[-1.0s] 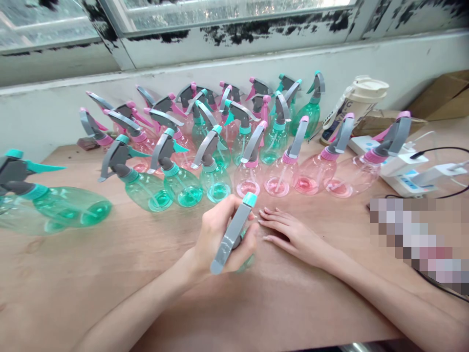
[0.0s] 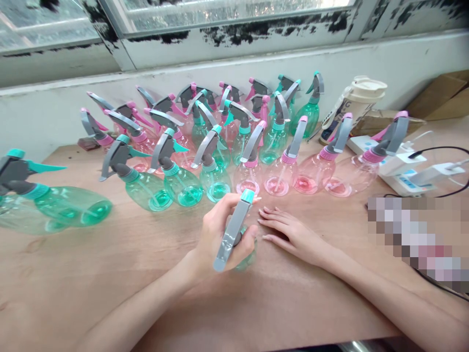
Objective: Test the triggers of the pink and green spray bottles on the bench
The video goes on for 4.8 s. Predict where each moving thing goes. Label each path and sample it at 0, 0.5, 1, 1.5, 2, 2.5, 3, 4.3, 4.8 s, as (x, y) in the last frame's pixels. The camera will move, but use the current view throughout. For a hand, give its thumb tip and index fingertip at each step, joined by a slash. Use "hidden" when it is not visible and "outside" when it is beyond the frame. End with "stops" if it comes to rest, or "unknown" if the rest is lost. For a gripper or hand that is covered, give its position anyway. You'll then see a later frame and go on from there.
green spray bottle with gray trigger head: (239, 240) (239, 237) (241, 237) (240, 238) (241, 239) (225, 248) (90, 253) (101, 195) (101, 195)
green spray bottle with gray trigger head: (141, 184) (141, 184) (141, 184) (141, 184) (141, 184) (141, 184) (141, 184) (141, 184) (138, 194)
left hand: (252, 228)/(256, 203) (255, 223)/(256, 209) (254, 224)/(256, 201) (252, 224)/(255, 211) (259, 230)/(259, 203) (234, 245)/(232, 230) (92, 242)/(88, 232) (73, 225)/(45, 213) (150, 195)/(131, 185)
right hand: (267, 238)/(256, 222) (267, 238)/(257, 223) (267, 238)/(256, 223) (267, 238)/(256, 223) (268, 238)/(257, 223) (266, 240)/(257, 224) (256, 249)/(245, 235) (216, 257)/(205, 245) (224, 260)/(213, 247)

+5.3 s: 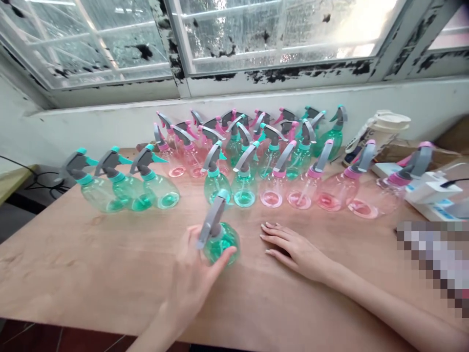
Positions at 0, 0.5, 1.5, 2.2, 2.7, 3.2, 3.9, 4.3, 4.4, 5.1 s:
green spray bottle with gray trigger head: (219, 238) (258, 229) (261, 220) stops
left hand: (228, 244)/(213, 230) (271, 241)/(254, 202) (272, 210)/(273, 200) (271, 212)/(272, 196) (271, 209)/(273, 199) (271, 210)/(273, 194) (272, 212)/(272, 194) (271, 212)/(271, 197) (270, 211)/(270, 202) (272, 214)/(272, 196)
right hand: (272, 252)/(260, 240) (290, 243)/(279, 230) (291, 244)/(281, 229) (292, 243)/(281, 228) (292, 245)/(281, 227) (292, 244)/(281, 226) (292, 244)/(280, 229) (292, 245)/(281, 223) (292, 244)/(282, 223) (296, 238)/(288, 222)

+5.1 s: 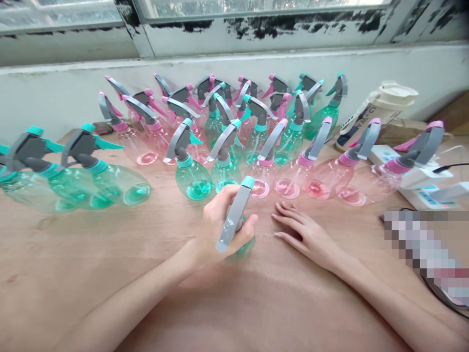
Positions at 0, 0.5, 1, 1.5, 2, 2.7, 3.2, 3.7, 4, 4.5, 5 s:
green spray bottle with gray trigger head: (240, 228) (239, 227) (238, 225) (239, 228) (239, 229) (240, 231) (222, 230) (138, 211) (150, 192) (150, 179) (149, 174)
left hand: (253, 217)/(253, 195) (252, 216)/(253, 196) (251, 213)/(253, 196) (252, 217)/(252, 195) (251, 216)/(252, 196) (264, 234)/(251, 190) (224, 234)/(219, 225) (137, 210)/(131, 200) (146, 185)/(143, 178) (148, 173)/(145, 165) (144, 203)/(133, 187)
right hand: (281, 233)/(273, 215) (280, 234)/(272, 217) (281, 234)/(274, 217) (278, 238)/(270, 220) (278, 238)/(268, 220) (278, 239)/(268, 219) (278, 240)/(269, 221) (280, 242)/(270, 223) (269, 250)/(261, 230) (265, 251)/(256, 230) (261, 249)/(255, 231)

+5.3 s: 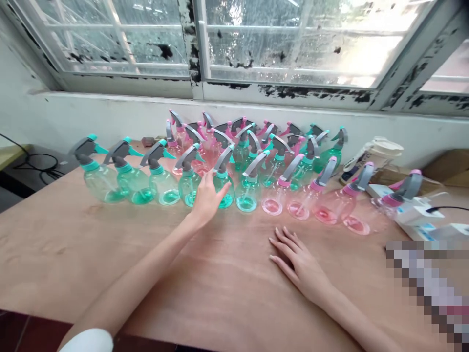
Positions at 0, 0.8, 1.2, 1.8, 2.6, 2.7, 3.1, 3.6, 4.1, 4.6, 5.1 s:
green spray bottle with gray trigger head: (222, 182) (258, 231) (269, 231) (269, 223) (267, 220) stops
left hand: (227, 184)/(219, 171) (267, 241)/(256, 226) (286, 244)/(271, 206) (279, 218)/(288, 201) (281, 206)/(280, 205) (282, 207)/(282, 206) (278, 209)/(283, 196) stops
right hand: (275, 257)/(269, 241) (281, 255)/(275, 237) (286, 249)/(277, 236) (288, 249)/(278, 235) (290, 251)/(280, 236) (290, 251)/(280, 236) (290, 252)/(280, 237) (290, 253)/(281, 236) (289, 254)/(279, 238) (289, 254)/(279, 237) (292, 250)/(282, 236)

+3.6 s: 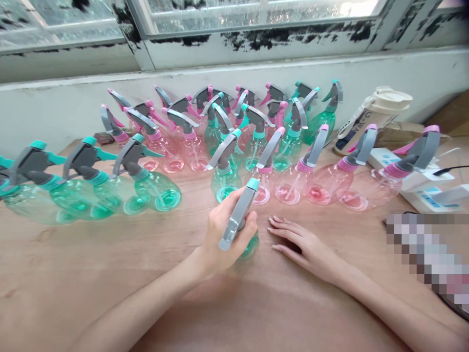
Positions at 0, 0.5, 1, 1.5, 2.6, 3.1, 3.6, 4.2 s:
left hand: (253, 213)/(258, 192) (255, 213)/(258, 194) (254, 212)/(259, 197) (254, 212)/(257, 194) (255, 211)/(260, 199) (254, 213)/(258, 194) (254, 212)/(259, 193) (257, 211)/(259, 208)

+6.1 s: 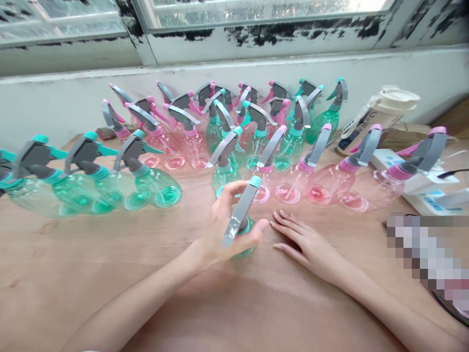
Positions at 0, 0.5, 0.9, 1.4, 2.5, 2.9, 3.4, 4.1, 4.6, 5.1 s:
green spray bottle with gray trigger head: (243, 225) (241, 224) (218, 222) (185, 202) (188, 177) stops
green spray bottle with gray trigger head: (225, 171) (225, 171) (225, 171) (225, 171) (225, 171) (225, 174) (231, 240) (252, 253) (240, 223) (243, 236)
left hand: (261, 221)/(253, 188) (251, 215)/(246, 203) (226, 214)/(223, 210) (193, 191)/(190, 193) (204, 203)/(194, 183) (235, 179)/(222, 163) (241, 257)/(226, 235) (271, 259)/(282, 221) (250, 224)/(269, 193) (258, 227)/(262, 224)

